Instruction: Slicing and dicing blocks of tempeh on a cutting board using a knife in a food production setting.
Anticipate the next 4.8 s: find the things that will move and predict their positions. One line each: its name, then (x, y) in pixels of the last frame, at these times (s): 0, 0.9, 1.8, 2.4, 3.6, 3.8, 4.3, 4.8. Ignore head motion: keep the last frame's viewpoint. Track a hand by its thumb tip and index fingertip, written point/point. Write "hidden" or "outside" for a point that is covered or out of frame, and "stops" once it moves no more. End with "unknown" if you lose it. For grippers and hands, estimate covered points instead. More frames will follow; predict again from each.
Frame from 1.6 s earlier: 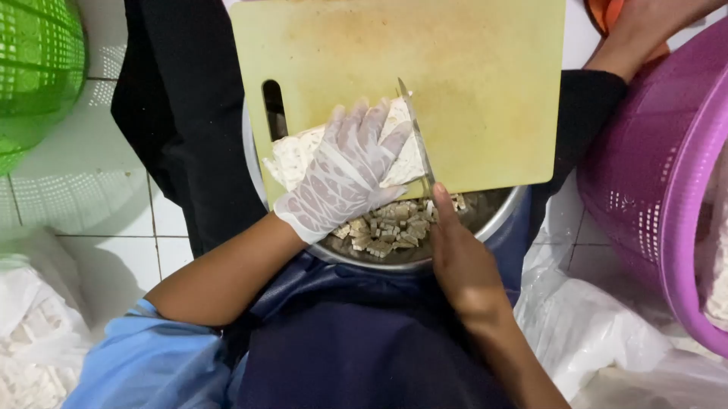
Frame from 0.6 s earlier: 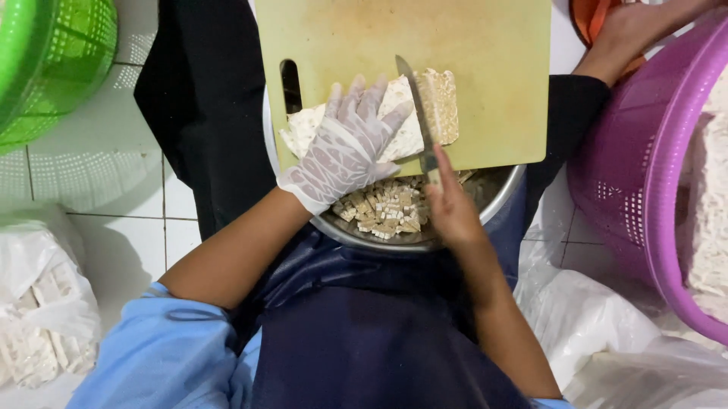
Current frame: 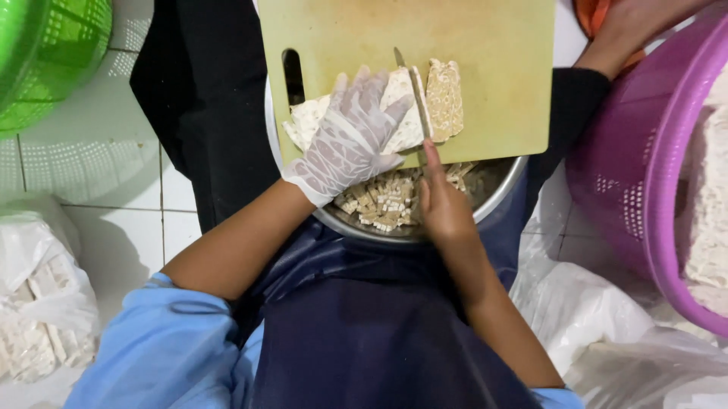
kitchen knife with pale handle: (423, 116) (427, 118) (410, 125) (409, 135) (402, 128) (396, 117) (403, 128) (411, 129)
left hand: (398, 161)/(407, 96) (399, 161)/(396, 101) (398, 160)/(388, 104) (387, 163)/(387, 98) (389, 159)/(382, 97) (394, 157)/(380, 91) (378, 169)/(378, 115) (392, 150)/(374, 88)
right hand: (422, 185)/(429, 142) (436, 188)/(445, 137) (422, 196)/(427, 148) (430, 210)/(422, 158) (416, 198)/(420, 149) (406, 191)/(408, 142) (411, 196)/(414, 151) (419, 192)/(430, 145)

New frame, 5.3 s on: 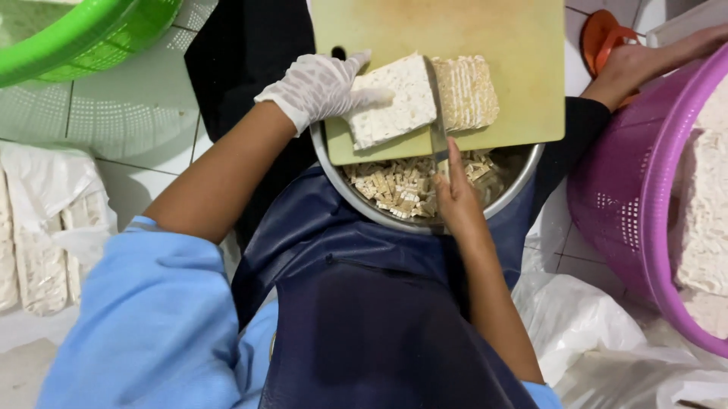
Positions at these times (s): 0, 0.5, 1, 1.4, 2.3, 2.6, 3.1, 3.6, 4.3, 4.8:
kitchen knife with pale handle: (438, 123) (432, 114) (423, 106) (417, 104) (540, 156) (532, 153) (534, 154) (521, 155) (533, 113) (502, 99)
white tempeh block: (390, 102) (382, 103) (379, 103) (375, 102) (373, 47) stops
stack of tempeh slices: (466, 93) (466, 93) (466, 93) (466, 93) (449, 109) (432, 106) (463, 76) (467, 77) (475, 68) (473, 62)
left hand: (388, 103)/(365, 50) (398, 140)/(415, 65) (395, 141)/(396, 76) (392, 145)/(397, 77) (470, 119)/(500, 105) (402, 133)/(461, 102) (454, 107)/(494, 57) (471, 110)/(483, 67) (508, 61)/outside (498, 41)/(455, 3)
right hand: (436, 174)/(452, 137) (435, 180)/(445, 138) (431, 179)/(437, 133) (419, 170)/(424, 125) (518, 205)/(547, 179) (514, 202)/(537, 175) (511, 205)/(540, 176) (500, 206)/(531, 174) (512, 164)/(537, 129) (484, 150)/(504, 113)

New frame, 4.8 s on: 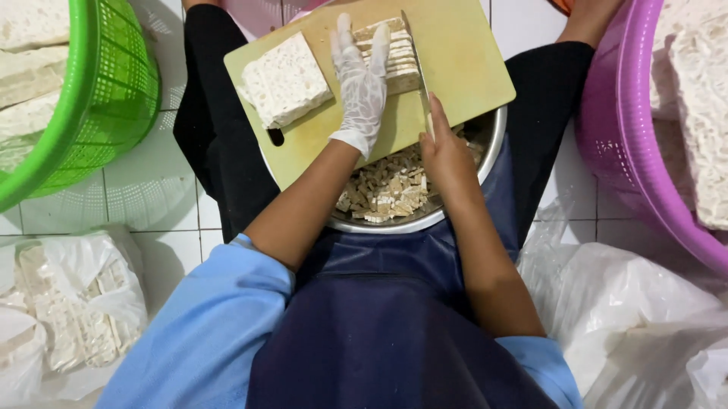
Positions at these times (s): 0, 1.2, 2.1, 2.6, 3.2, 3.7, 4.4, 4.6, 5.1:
kitchen knife with pale handle: (423, 82) (448, 100) (448, 109) (438, 111) (445, 107) (436, 104) (416, 104) (422, 111) (413, 112)
stack of tempeh slices: (384, 58) (385, 84) (390, 96) (392, 96) (392, 102) (394, 100) (404, 103) stops
left hand: (382, 33)/(341, 14) (418, 100)/(400, 55) (410, 129)/(389, 66) (402, 123)/(392, 97) (421, 132)/(405, 58) (420, 137)/(403, 50) (407, 126)/(394, 98) (409, 128)/(383, 99) (402, 126)/(389, 93)
right hand: (425, 137)/(433, 95) (447, 158)/(464, 117) (446, 162)/(464, 124) (438, 165)/(453, 125) (444, 167)/(455, 126) (439, 164)/(448, 126) (420, 160)/(428, 140) (426, 162)/(433, 138) (416, 166)/(423, 143)

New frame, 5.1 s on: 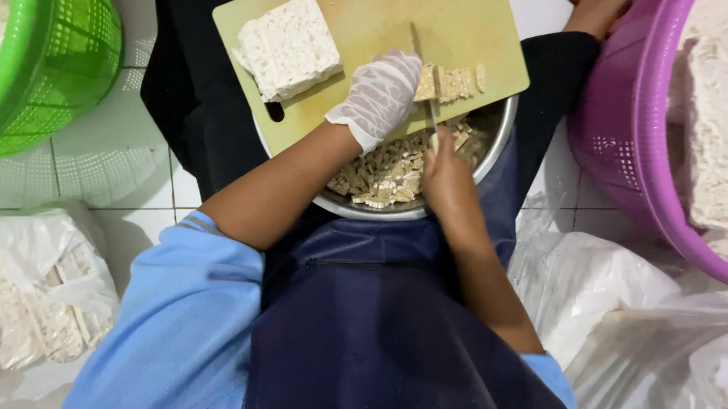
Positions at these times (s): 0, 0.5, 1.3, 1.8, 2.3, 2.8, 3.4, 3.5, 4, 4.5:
kitchen knife with pale handle: (430, 97) (430, 88) (419, 92) (413, 85) (410, 84) (403, 87) (401, 88) (398, 99) (395, 90) (388, 95)
left hand: (411, 109)/(400, 71) (396, 110)/(380, 87) (396, 104)/(387, 72) (384, 95)/(376, 72) (376, 89)/(376, 85) (380, 90)/(378, 84) (384, 87)/(375, 86) stops
right hand: (429, 155)/(436, 130) (435, 157)/(446, 125) (420, 149)/(428, 126) (420, 152)/(431, 123) (416, 153)/(429, 122) (408, 152)/(416, 121) (407, 154)/(413, 125) (402, 154)/(410, 131) (404, 157)/(414, 126) (402, 166)/(405, 133)

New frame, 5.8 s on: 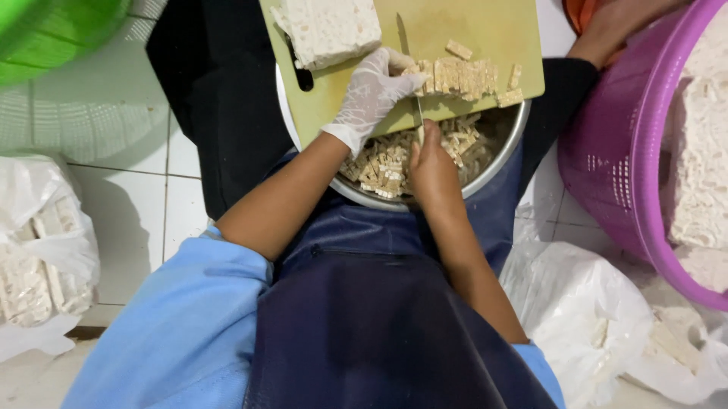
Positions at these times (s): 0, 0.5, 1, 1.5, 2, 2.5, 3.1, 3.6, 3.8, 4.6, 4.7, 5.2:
kitchen knife with pale handle: (415, 89) (521, 112) (504, 141) (485, 107) (446, 67) (433, 65) (438, 73) (425, 68) (417, 97) (559, 10) (558, 16) (543, 85)
yellow-green cutting board: (400, 36) (400, 36) (400, 36) (400, 36) (400, 36) (400, 36) (400, 36) (400, 36) (400, 36) (379, 33) (382, 31) (384, 67)
white tempeh block: (329, 23) (329, 23) (329, 23) (333, 9) (391, 61) (389, 64) (388, 62) (383, 58) (373, 80) (394, 90) stops
stack of tempeh slices: (450, 78) (454, 76) (434, 153) (396, 169) stops
left hand: (423, 76)/(413, 70) (452, 56)/(447, 17) (465, 147)/(470, 118) (358, 74)/outside (421, 101)/(410, 28) (413, 105)/(409, 33) (408, 106)/(409, 35) (405, 106)/(405, 36) (397, 123)/(398, 51) (301, 51)/(287, 3) (297, 49)/(295, 6) (317, 62)/(312, 27)
right hand: (416, 142)/(425, 120) (525, 176)/(532, 151) (520, 192)/(523, 165) (491, 167)/(498, 141) (452, 134)/(462, 95) (439, 138)/(446, 91) (444, 136)/(453, 93) (421, 137)/(430, 94) (419, 163)/(426, 119) (534, 61)/(557, 39) (534, 68)/(554, 46) (524, 135)/(542, 112)

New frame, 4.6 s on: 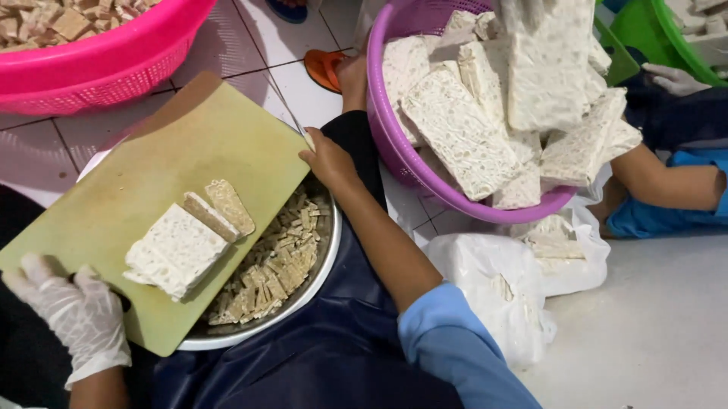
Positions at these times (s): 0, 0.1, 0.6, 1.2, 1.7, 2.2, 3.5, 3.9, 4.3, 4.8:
kitchen knife with pale handle: (291, 114) (294, 117) (323, 160) (289, 217) (266, 246) (237, 254) (213, 251) (212, 259) (214, 250) (211, 258)
yellow-green cutting board: (168, 204) (168, 202) (191, 226) (205, 212) stops
white tempeh block: (176, 252) (176, 252) (176, 252) (167, 267) (155, 271) (184, 260) (169, 267) (175, 266) stops
thin tempeh slice: (231, 207) (231, 207) (231, 207) (231, 207) (258, 209) (261, 197) stops
thin tempeh slice: (210, 217) (210, 217) (210, 217) (210, 217) (230, 204) (232, 195) stops
left hand: (86, 276)/(40, 255) (76, 281)/(46, 255) (107, 275)/(83, 253) (222, 284)/(160, 232) (212, 282)/(135, 234) (231, 273)/(184, 232) (225, 278)/(183, 233) (225, 282)/(187, 239) (220, 283)/(179, 237) (220, 282)/(180, 242)
right hand: (301, 152)/(309, 127) (306, 155)/(310, 132) (338, 199)/(340, 175) (322, 261)/(315, 232) (304, 290)/(290, 261) (282, 296)/(264, 261) (256, 294)/(232, 256) (258, 298)/(233, 260) (252, 291)/(230, 254) (257, 296)/(229, 257)

